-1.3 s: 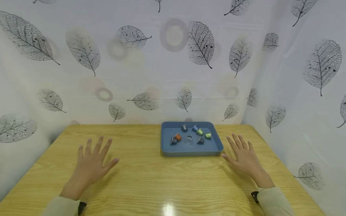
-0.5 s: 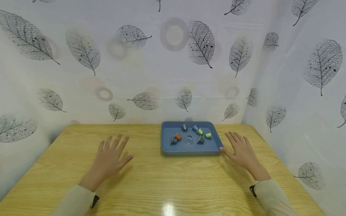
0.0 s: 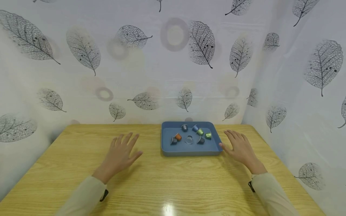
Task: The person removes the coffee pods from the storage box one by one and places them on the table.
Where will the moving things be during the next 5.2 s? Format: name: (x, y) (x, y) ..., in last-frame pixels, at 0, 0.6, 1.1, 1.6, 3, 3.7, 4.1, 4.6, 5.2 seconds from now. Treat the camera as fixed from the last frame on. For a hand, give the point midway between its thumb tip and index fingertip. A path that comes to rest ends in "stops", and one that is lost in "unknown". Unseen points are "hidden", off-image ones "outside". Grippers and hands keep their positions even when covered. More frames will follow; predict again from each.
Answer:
blue plastic tray: (191, 139) (191, 139) (191, 139) (191, 139) (190, 139) (187, 141) (183, 142) (179, 144) (173, 149)
left hand: (140, 144) (150, 139) (159, 139) (165, 140) (164, 143) (159, 145) (156, 147) (150, 151) (144, 155)
right hand: (222, 138) (221, 136) (220, 137) (217, 138) (215, 141) (212, 143) (209, 145) (206, 148) (201, 152)

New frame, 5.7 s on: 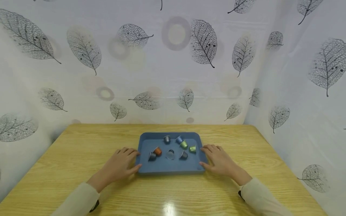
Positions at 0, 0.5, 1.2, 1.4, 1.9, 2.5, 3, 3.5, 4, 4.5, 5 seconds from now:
blue plastic tray: (170, 153) (168, 157) (167, 159) stops
left hand: (140, 160) (137, 164) (135, 168) (135, 168) (135, 166) (135, 155) (136, 149) stops
right hand: (200, 156) (198, 159) (197, 162) (197, 163) (197, 162) (196, 155) (192, 152) (190, 153) stops

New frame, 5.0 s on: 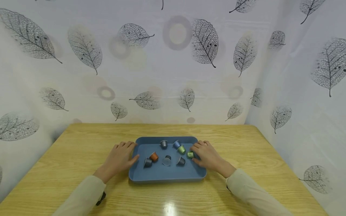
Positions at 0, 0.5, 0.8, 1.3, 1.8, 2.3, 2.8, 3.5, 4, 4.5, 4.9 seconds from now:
green coffee pod: (190, 155) (192, 152) (194, 149) (199, 144) (205, 142) (209, 144) stops
right hand: (191, 155) (192, 154) (194, 151) (199, 144) (204, 143) (208, 144) (209, 147) (208, 147) (208, 147) (207, 145) (205, 144)

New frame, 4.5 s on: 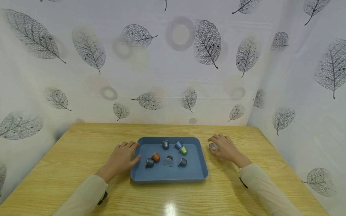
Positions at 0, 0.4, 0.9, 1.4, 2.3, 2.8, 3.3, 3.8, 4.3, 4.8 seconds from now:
right hand: (209, 146) (207, 145) (200, 147) (193, 152) (184, 161) (181, 162) (181, 162) (181, 162) (183, 162) (185, 159)

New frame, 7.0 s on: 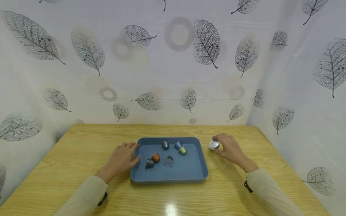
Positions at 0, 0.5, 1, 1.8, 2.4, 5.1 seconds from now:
dark gray coffee pod: (215, 144) (221, 144) (223, 145) (223, 147) stops
right hand: (213, 145) (220, 145) (222, 146) (221, 149) (221, 149) (188, 150)

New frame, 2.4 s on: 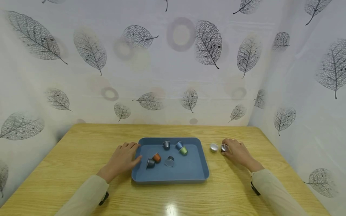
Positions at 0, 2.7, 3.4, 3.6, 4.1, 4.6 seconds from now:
right hand: (222, 150) (190, 150) (184, 150) stops

